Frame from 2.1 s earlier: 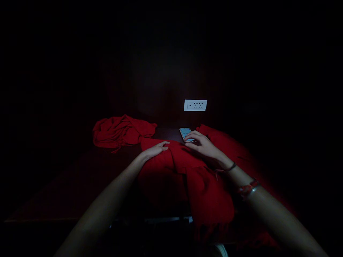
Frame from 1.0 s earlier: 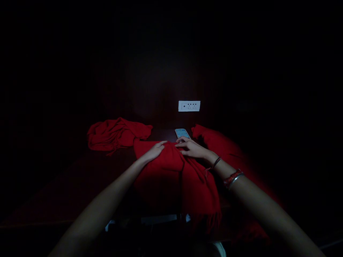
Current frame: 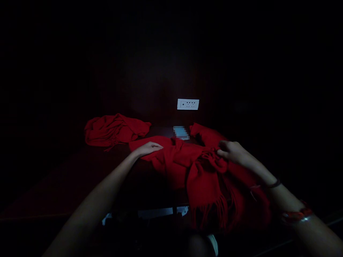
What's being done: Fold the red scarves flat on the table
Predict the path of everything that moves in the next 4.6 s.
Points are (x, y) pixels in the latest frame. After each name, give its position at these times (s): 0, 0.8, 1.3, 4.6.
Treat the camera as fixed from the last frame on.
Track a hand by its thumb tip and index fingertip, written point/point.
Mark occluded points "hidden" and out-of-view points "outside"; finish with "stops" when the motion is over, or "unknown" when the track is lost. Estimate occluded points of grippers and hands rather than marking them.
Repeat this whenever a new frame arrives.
left hand: (162, 149)/(164, 149) (165, 140)/(168, 136) unknown
right hand: (215, 152)/(215, 152) (224, 158)/(212, 158) (202, 166)/(195, 163) (213, 147)/(210, 144)

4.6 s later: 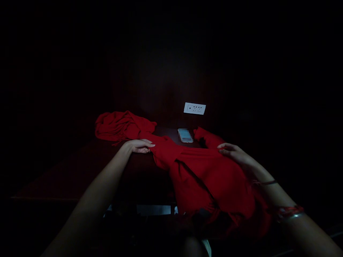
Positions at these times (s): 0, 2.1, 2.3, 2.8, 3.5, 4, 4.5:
red fringed scarf: (198, 171) (188, 173) (185, 173) (180, 174) (178, 173) (175, 168) (171, 167)
left hand: (155, 147)/(155, 147) (157, 139)/(156, 141) (155, 136)/(154, 133) (148, 144)/(154, 139) (157, 146)/(158, 137) (151, 144)/(147, 140) (149, 143)/(150, 140)
right hand: (217, 153)/(214, 150) (186, 190)/(177, 183) (185, 173)/(177, 165) (175, 182)/(168, 172) (162, 172)/(159, 157) (168, 136)/(168, 135) (172, 136)/(172, 133)

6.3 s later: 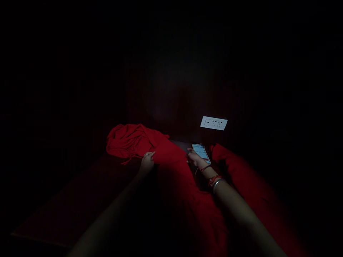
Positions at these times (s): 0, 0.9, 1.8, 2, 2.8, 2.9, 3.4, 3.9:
red fringed scarf: (188, 190) (189, 208) (205, 205) (205, 210) (187, 210) (189, 211) (187, 205) (189, 206)
left hand: (151, 159)/(156, 153) (164, 164)/(167, 159) (193, 205)/(194, 208) unknown
right hand: (186, 155)/(185, 147) (180, 201)/(180, 178) (226, 197)/(220, 175) (224, 201)/(218, 179) (211, 197)/(207, 185) (212, 196)/(207, 184) (208, 184)/(203, 175) (206, 185)/(203, 178)

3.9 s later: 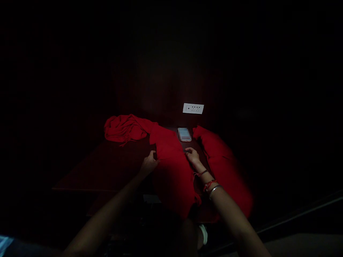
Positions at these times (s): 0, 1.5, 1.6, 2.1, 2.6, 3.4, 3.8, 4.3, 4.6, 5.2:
left hand: (160, 160)/(157, 153) (166, 165)/(160, 155) (166, 167)/(159, 157) (161, 169)/(158, 158) (159, 176)/(156, 163) (157, 159)/(160, 156) (163, 159)/(164, 158) (159, 164)/(161, 166) (159, 156)/(161, 158) (159, 144)/(159, 141)

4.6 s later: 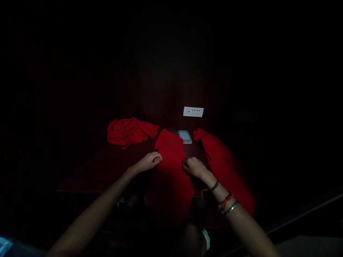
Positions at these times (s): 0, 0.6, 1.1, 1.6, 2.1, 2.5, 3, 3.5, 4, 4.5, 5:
red fringed scarf: (171, 176) (175, 174) (178, 173) (177, 170) (178, 171) (178, 170) (178, 171) (177, 171) (176, 173) (174, 176) (175, 178)
left hand: (160, 159)/(162, 161) (160, 147)/(160, 144) (158, 142)/(162, 141) (162, 144)/(162, 145) (163, 147)/(163, 147) (160, 146)/(161, 143) (164, 143)/(165, 142) (165, 148)/(165, 138) (161, 146)/(163, 144) (163, 176)/(163, 164) (163, 176)/(161, 171)
right hand: (184, 163)/(183, 164) (170, 165)/(172, 152) (165, 168)/(164, 158) (180, 144)/(179, 143) (185, 144)/(186, 141) (173, 145)/(174, 141) (168, 153)/(168, 147) (166, 162)/(167, 150) (169, 165)/(167, 156) (186, 175)/(184, 165) (190, 176)/(188, 164)

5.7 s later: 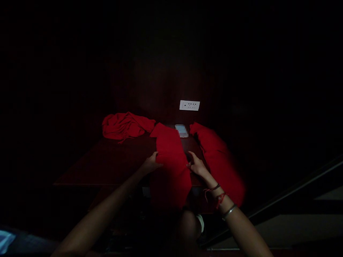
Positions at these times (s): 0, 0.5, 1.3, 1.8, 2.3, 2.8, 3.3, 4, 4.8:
red fringed scarf: (171, 166) (169, 164) (171, 166) (177, 166) (178, 167) (179, 166) (178, 167) (169, 166) (172, 170)
left hand: (162, 164)/(158, 152) (163, 145)/(162, 140) (159, 167)/(157, 155) (160, 166)/(154, 157) (168, 168)/(166, 170) (169, 166)/(168, 168) (168, 172)/(163, 162) (160, 160)/(157, 158) (159, 177)/(154, 172)
right hand: (188, 164)/(188, 151) (188, 152)/(186, 137) (188, 171)/(190, 163) (196, 166)/(194, 161) (199, 169)/(196, 161) (198, 166)/(195, 157) (193, 167)/(188, 162) unknown

